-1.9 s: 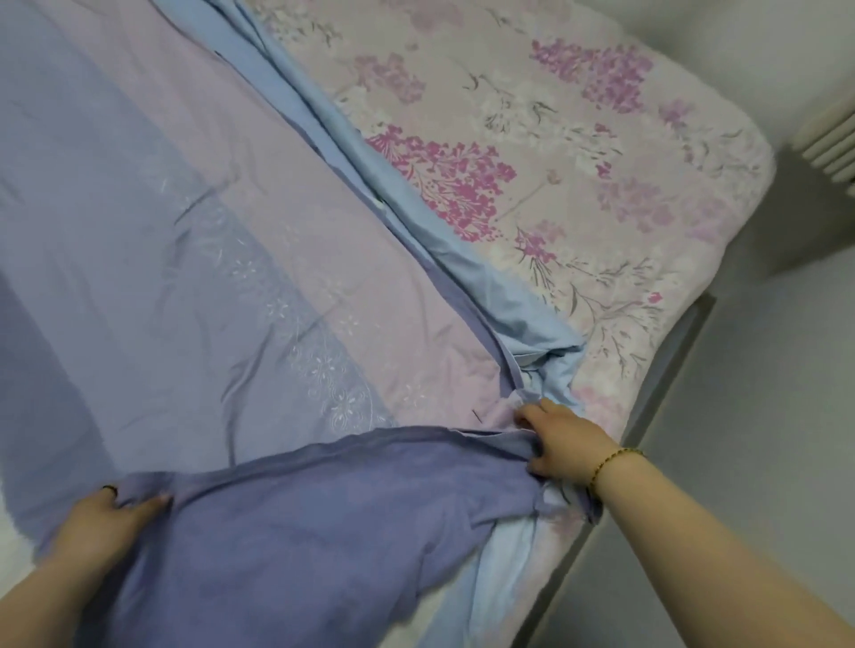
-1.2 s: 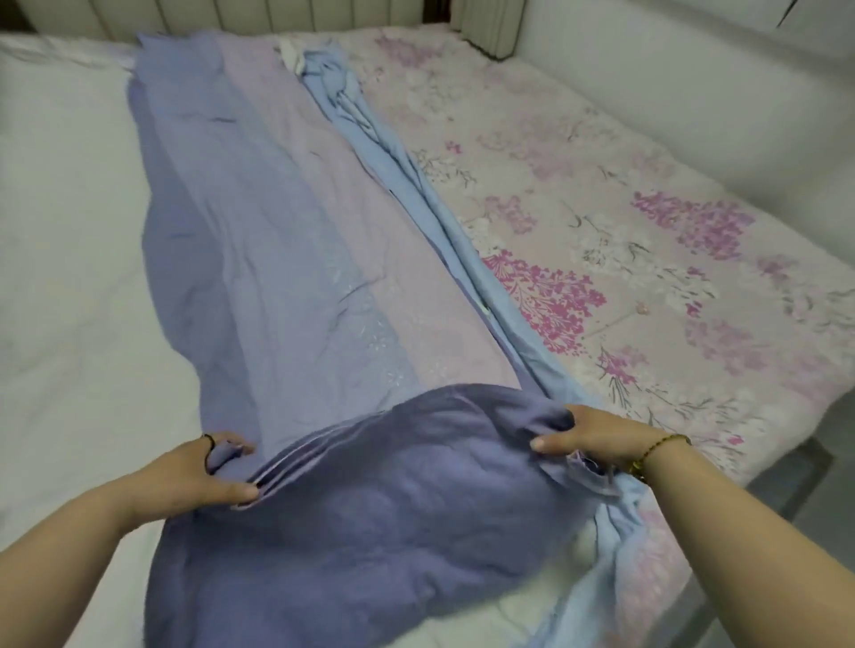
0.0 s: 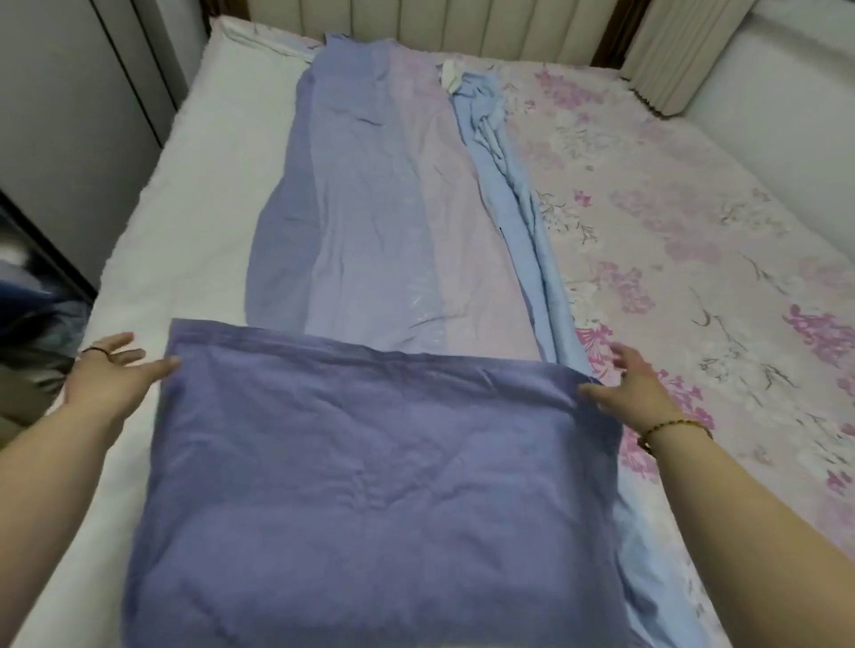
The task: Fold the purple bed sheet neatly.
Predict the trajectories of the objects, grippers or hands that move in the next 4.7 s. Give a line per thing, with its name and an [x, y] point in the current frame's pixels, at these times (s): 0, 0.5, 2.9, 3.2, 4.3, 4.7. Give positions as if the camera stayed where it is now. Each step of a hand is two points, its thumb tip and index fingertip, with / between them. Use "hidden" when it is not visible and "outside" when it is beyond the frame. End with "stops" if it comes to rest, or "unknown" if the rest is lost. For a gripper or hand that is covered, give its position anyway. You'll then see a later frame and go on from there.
purple striped bed sheet: [381, 401] [394, 415] outside [283, 508] [348, 360] [339, 373]
left hand: [179, 366]/[141, 343] [226, 579]/[171, 604] unknown
right hand: [577, 386]/[600, 347] [571, 606]/[593, 609] outside [541, 643]/outside [505, 466]/[508, 479] [502, 463]/[518, 453]

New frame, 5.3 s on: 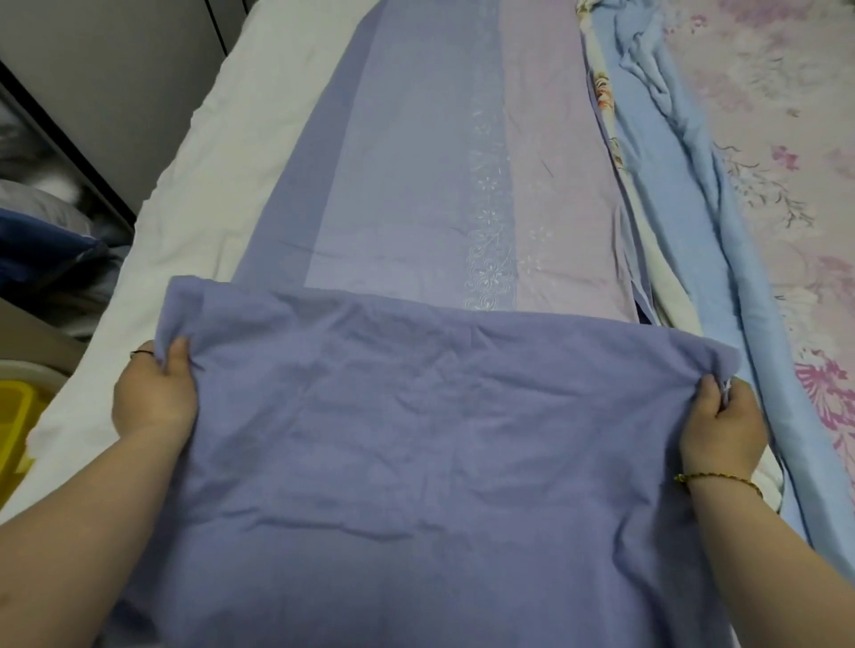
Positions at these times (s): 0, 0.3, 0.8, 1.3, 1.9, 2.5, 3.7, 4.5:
purple striped bed sheet: [441, 374] [431, 389] [427, 397] [438, 412] [450, 417] [454, 421] [390, 378] [410, 384]
left hand: [180, 337]/[170, 356] [213, 380]/[173, 368] [348, 541]/[321, 510] [463, 593]/[414, 572] [489, 646]/[422, 520] [164, 647]/[77, 614] [193, 382]/[191, 381] [200, 285]/[206, 310]
right hand: [710, 379]/[698, 406] [656, 442]/[693, 432] [702, 635]/outside outside [763, 642]/outside [473, 610]/[486, 582] [318, 483]/[351, 464] [330, 508]/[351, 458]

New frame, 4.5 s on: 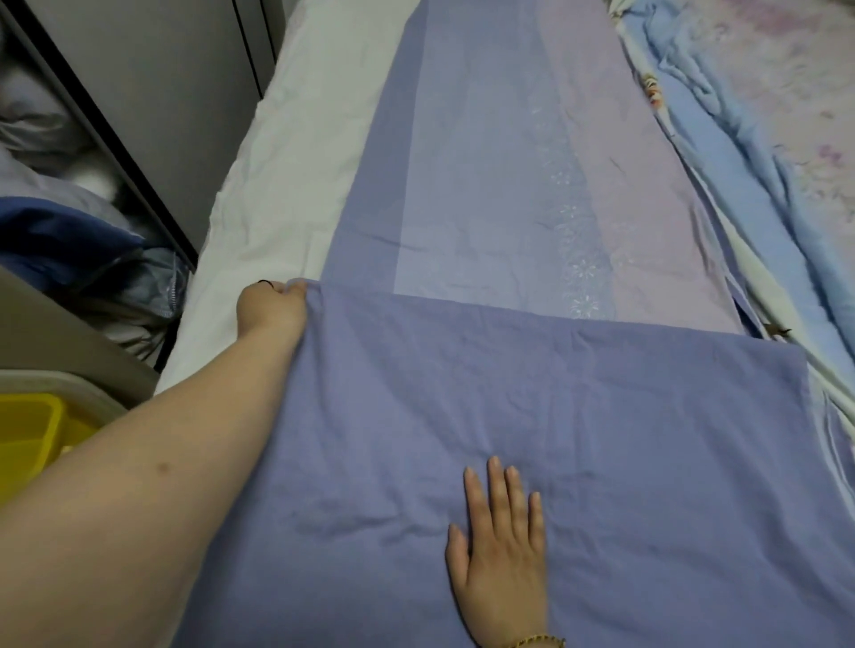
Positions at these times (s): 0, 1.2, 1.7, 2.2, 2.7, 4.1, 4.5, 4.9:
purple striped bed sheet: [534, 381] [588, 397] [720, 419] hidden hidden [546, 366] [538, 339] [524, 351]
left hand: [298, 280]/[304, 307] [430, 641]/[424, 627] outside unknown
right hand: [455, 516]/[470, 462] outside outside unknown

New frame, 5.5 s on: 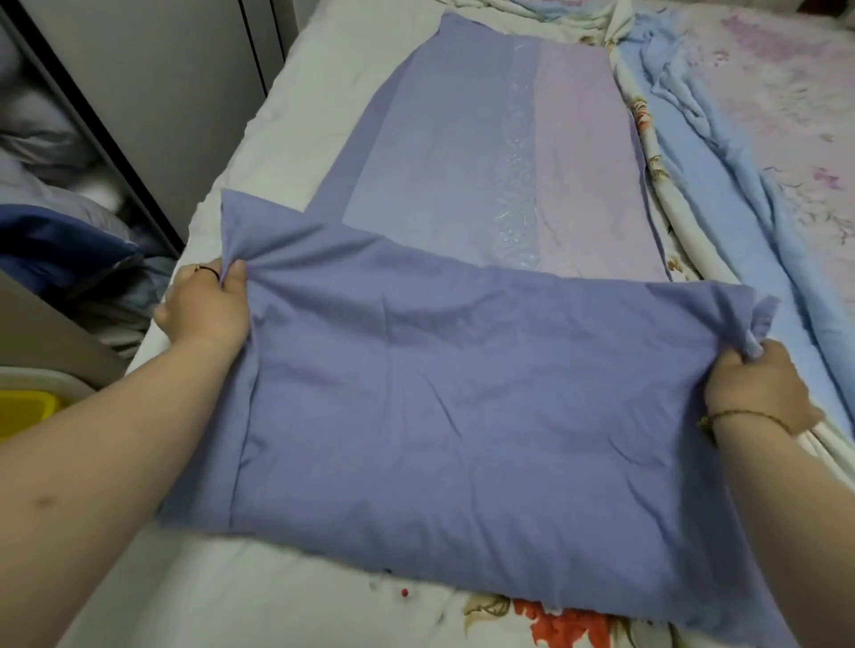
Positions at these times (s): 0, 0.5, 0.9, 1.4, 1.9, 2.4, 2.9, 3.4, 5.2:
purple striped bed sheet: [481, 347] [490, 338] [487, 343] [474, 329] [484, 326] [487, 319] [471, 334] [491, 343] [620, 376]
left hand: [238, 260]/[220, 255] [214, 543]/[194, 551] [151, 490]/[133, 511] [83, 464]/[65, 450] [184, 375]/[151, 418] [180, 408]/[141, 423] [335, 569]/[334, 473] [308, 543]/[326, 496] [422, 244]/[419, 258]
right hand: [727, 346]/[748, 353] [473, 486]/[484, 430] [390, 547]/[379, 483] [421, 512]/[386, 450] [385, 541]/[362, 484] [414, 570]/[383, 507] [734, 647]/[759, 602] [626, 550]/[607, 535] outside

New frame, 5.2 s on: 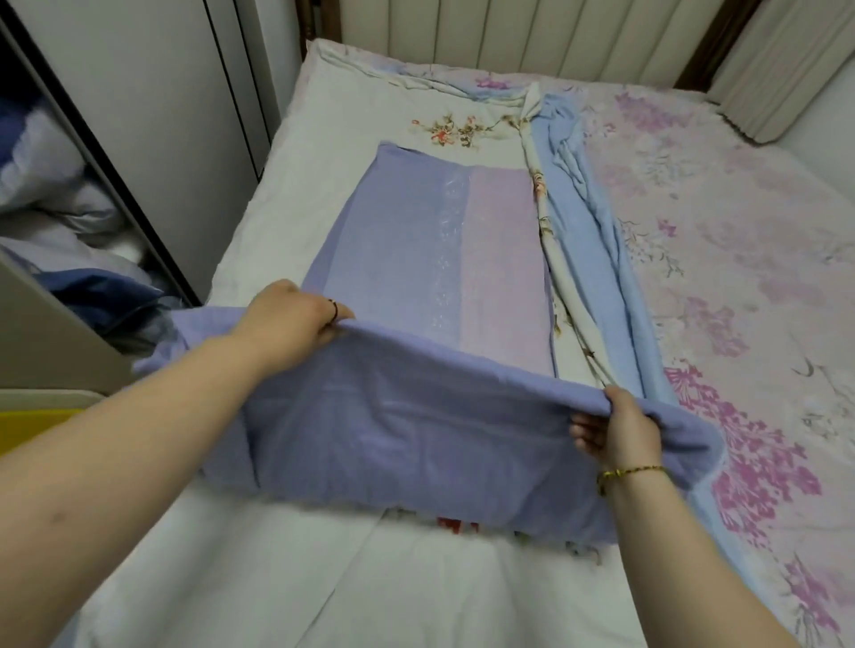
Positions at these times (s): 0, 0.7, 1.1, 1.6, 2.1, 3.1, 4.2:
purple striped bed sheet: [434, 361] [425, 352] [430, 351] [420, 349] [420, 353] [415, 346] [408, 344]
left hand: [351, 314]/[354, 315] [285, 430]/[238, 423] [254, 438]/[242, 439] [215, 427]/[211, 428] [262, 446]/[236, 454] [275, 368]/[261, 367] [243, 274]/[252, 286]
right hand: [599, 385]/[581, 408] [467, 461]/[480, 427] [412, 476]/[401, 446] [422, 500]/[388, 420] [415, 475]/[396, 441] [328, 401]/[344, 369] [371, 373]/[388, 366]

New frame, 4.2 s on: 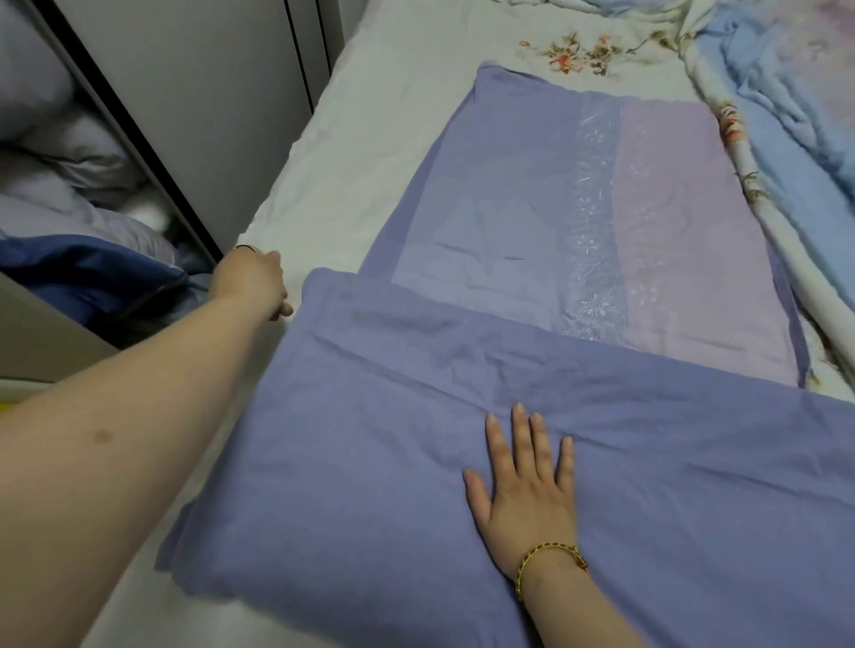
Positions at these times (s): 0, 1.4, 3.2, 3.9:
purple striped bed sheet: [548, 394] [620, 447] outside [585, 495]
left hand: [270, 251]/[282, 272] [334, 571]/[335, 539] [212, 440]/[235, 414] [230, 615]/[201, 596]
right hand: [478, 442]/[498, 420] outside outside outside

